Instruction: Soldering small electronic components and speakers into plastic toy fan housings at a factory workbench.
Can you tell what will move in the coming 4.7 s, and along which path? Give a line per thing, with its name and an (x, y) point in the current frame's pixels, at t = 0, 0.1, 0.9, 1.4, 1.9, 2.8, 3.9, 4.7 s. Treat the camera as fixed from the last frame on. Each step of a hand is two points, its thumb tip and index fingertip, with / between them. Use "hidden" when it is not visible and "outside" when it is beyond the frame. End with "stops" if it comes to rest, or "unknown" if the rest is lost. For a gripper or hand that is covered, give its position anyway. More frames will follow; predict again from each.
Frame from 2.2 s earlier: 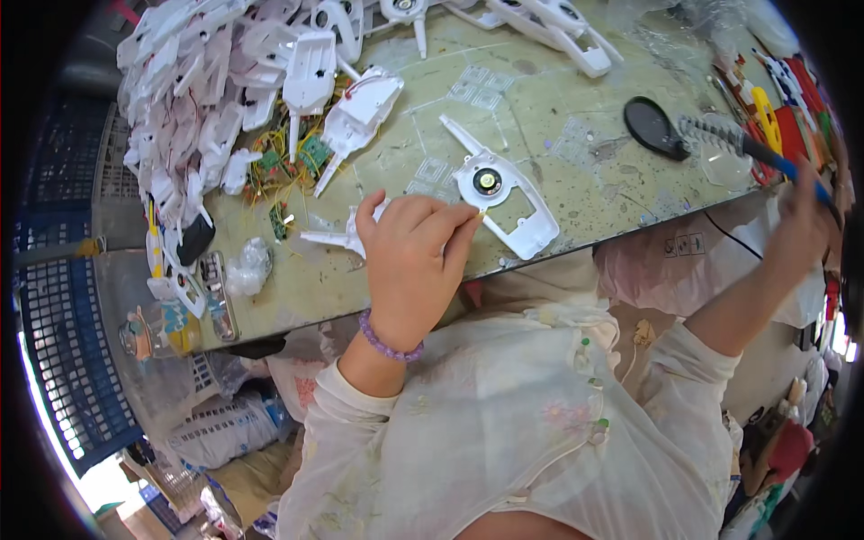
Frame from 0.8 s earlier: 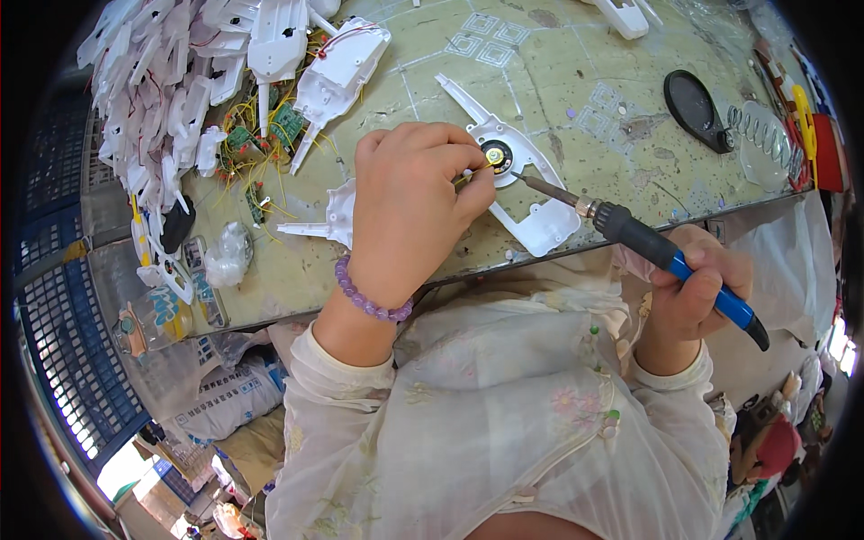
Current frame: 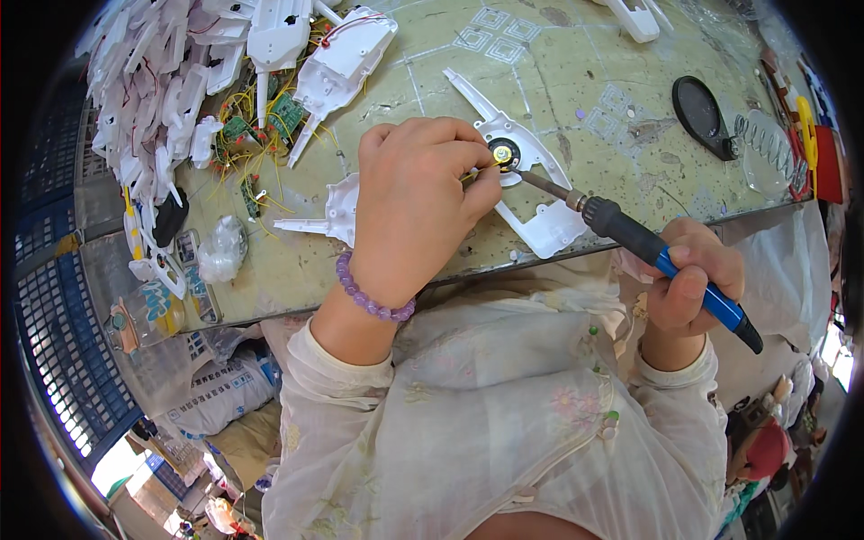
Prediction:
blue-handled soldering iron: (629, 232) (628, 233) (628, 222) (679, 227) (664, 235) hidden (632, 243) (627, 242)
circuit board with yellow wires: (479, 170) (479, 171) (481, 171) (490, 164) (497, 173) (488, 169) (483, 172) (482, 174)
right hand: (676, 280)/(676, 249) (676, 280)/(675, 249) (678, 241)/(679, 233) (740, 251)/(719, 247) (720, 268)/(704, 255) unknown

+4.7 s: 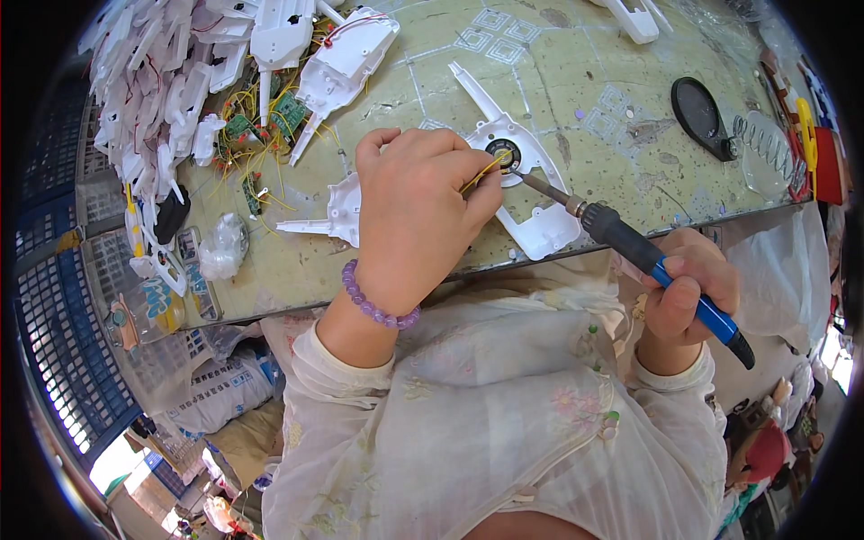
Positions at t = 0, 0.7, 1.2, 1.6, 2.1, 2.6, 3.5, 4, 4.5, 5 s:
blue-handled soldering iron: (625, 240) (622, 239) (619, 234) (625, 236) (670, 234) (684, 241) (657, 241) (642, 223) (632, 221) (665, 213)
circuit board with yellow wires: (482, 173) (483, 174) (482, 173) (478, 176) (473, 179) (501, 177) hidden hidden hidden hidden
right hand: (661, 289)/(673, 262) (656, 285)/(670, 260) (655, 284)/(668, 261) (665, 294)/(673, 262) (726, 283)/(709, 259) (732, 282)/(709, 260) (691, 300)/(691, 266) (665, 297)/(670, 264) (659, 283)/(669, 263) (647, 245)/(673, 257)

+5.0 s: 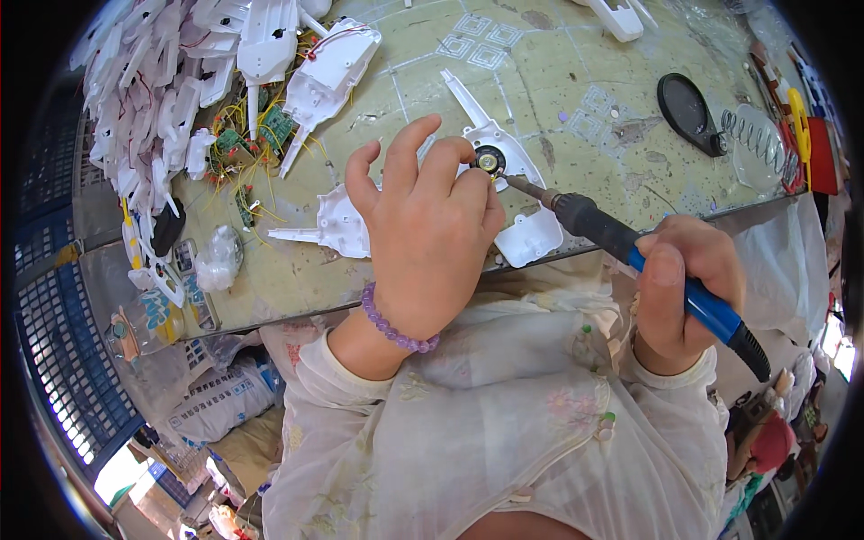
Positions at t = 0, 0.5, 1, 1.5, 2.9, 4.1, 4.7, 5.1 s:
blue-handled soldering iron: (605, 231) (599, 246) (724, 194) (811, 206) (776, 158) stops
white housing with speaker: (505, 186) (503, 187) (507, 183) (497, 188) (387, 173) (347, 248) (373, 275) (340, 299)
white housing back shell: (346, 225) (346, 225) (346, 225) (367, 215) (374, 217) (364, 267) (379, 282) hidden
circuit board with yellow wires: hidden hidden hidden (423, 225) (375, 210) hidden hidden hidden
left hand: (475, 191)/(473, 195) (472, 187)/(472, 188) (482, 186)/(478, 184) (385, 183)/(382, 166) (342, 273)/(373, 241) (379, 292)/(302, 217) (389, 292)/(370, 295) (142, 369)/(136, 376)
right hand: (630, 248)/(656, 258) (619, 275)/(644, 277) (763, 284)/(752, 238) unknown

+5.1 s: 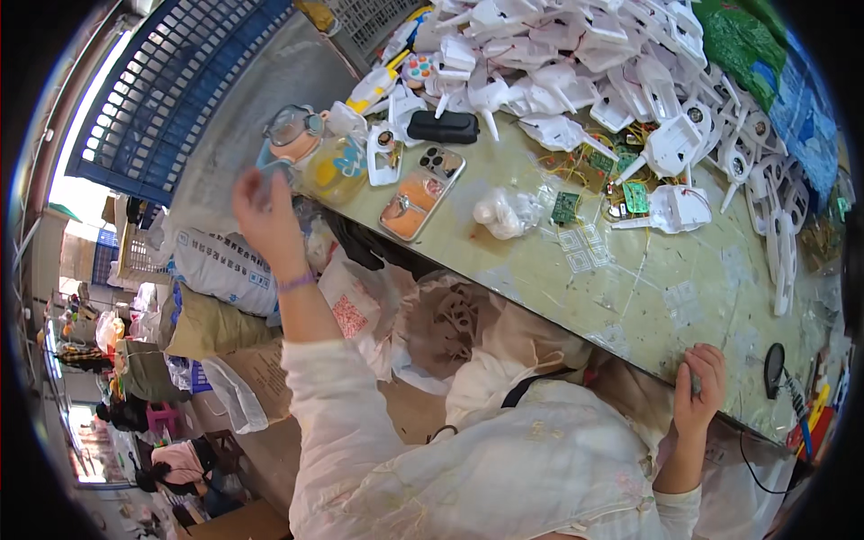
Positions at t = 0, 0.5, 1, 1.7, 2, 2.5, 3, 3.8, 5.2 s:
water bottle with peach flip lid: (316, 153) (310, 152) (374, 125) (686, 455) (691, 508) (692, 519) (653, 485) (638, 471) (631, 474)
left hand: (279, 174)/(254, 170) (307, 128)/(242, 137) (338, 137)/(240, 69) unknown
right hand: (686, 367)/(689, 359) (674, 369)/(681, 362) (665, 367)/(674, 359) (662, 409)/(745, 346) (659, 443)/(747, 440) (657, 459)/(747, 453) (648, 462)/(729, 408) (636, 468)/(723, 427) unknown

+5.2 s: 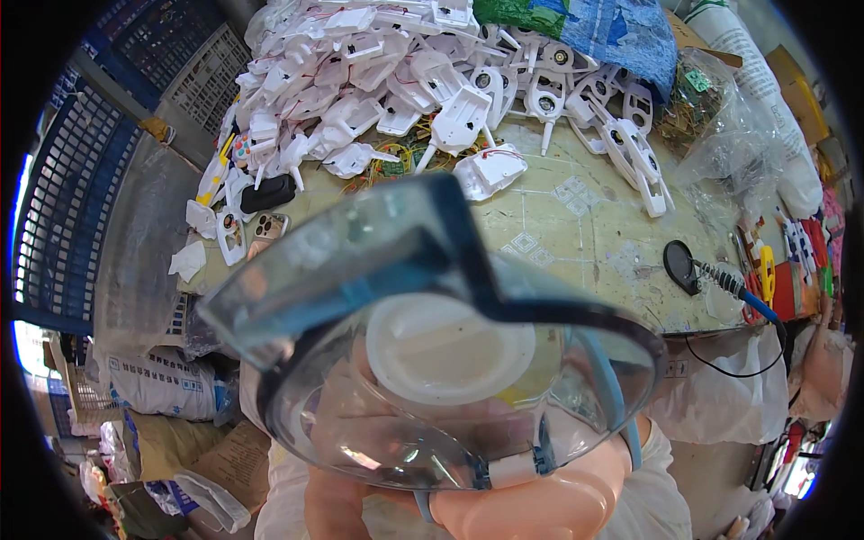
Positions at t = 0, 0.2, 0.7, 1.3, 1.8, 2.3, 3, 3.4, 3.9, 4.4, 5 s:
water bottle with peach flip lid: (513, 439) (509, 443) (515, 449) (511, 453) (513, 450) (529, 402) (511, 315) (480, 316) (168, 272) (184, 248) (186, 247)
left hand: (447, 406)/(393, 380) (420, 403)/(364, 372) outside/(455, 463) outside/(493, 466) (363, 521)/(448, 454) (476, 485)/(437, 225) (482, 367)/(520, 289) (475, 386)/(449, 271) (166, 241)/(127, 216) (179, 228)/(141, 221) (291, 180)/(301, 171)

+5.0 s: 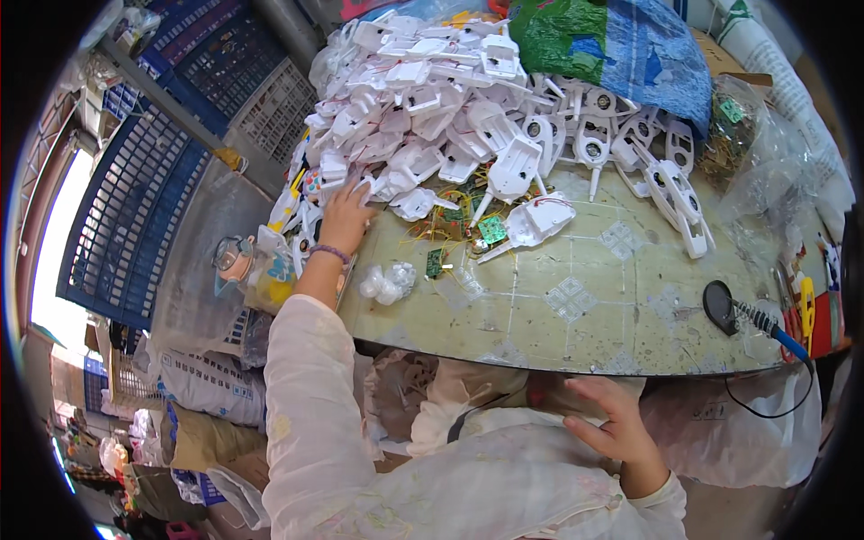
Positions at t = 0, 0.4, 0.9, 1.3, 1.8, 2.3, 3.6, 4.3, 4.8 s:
white housing back shell with red wires: hidden (426, 223) (518, 313) (518, 313) (518, 313) (518, 313) (518, 313) (533, 299) (542, 301)
white housing with speaker: hidden hidden hidden (670, 171) (630, 289) (637, 299) (644, 273) stops
circuit board with yellow wires: (491, 229) (491, 229) (491, 229) (491, 229) (496, 220) (482, 209) (578, 326) stops
left hand: (363, 215)/(372, 208) (372, 190)/(369, 177) (508, 267)/(503, 245) (496, 264)/(499, 252) (497, 240)/(512, 229) (473, 212)/(470, 176) (539, 298)/(554, 296) (551, 338)/(552, 333) (550, 351)/(555, 341)
right hand: (569, 424)/(574, 383) (570, 405)/(577, 367) (603, 309)/(613, 278) (675, 182)/(673, 170) (618, 332)/(611, 316) (620, 350)/(621, 331) (593, 326)/(594, 309) (572, 362)/(578, 351) (572, 359)/(579, 346)

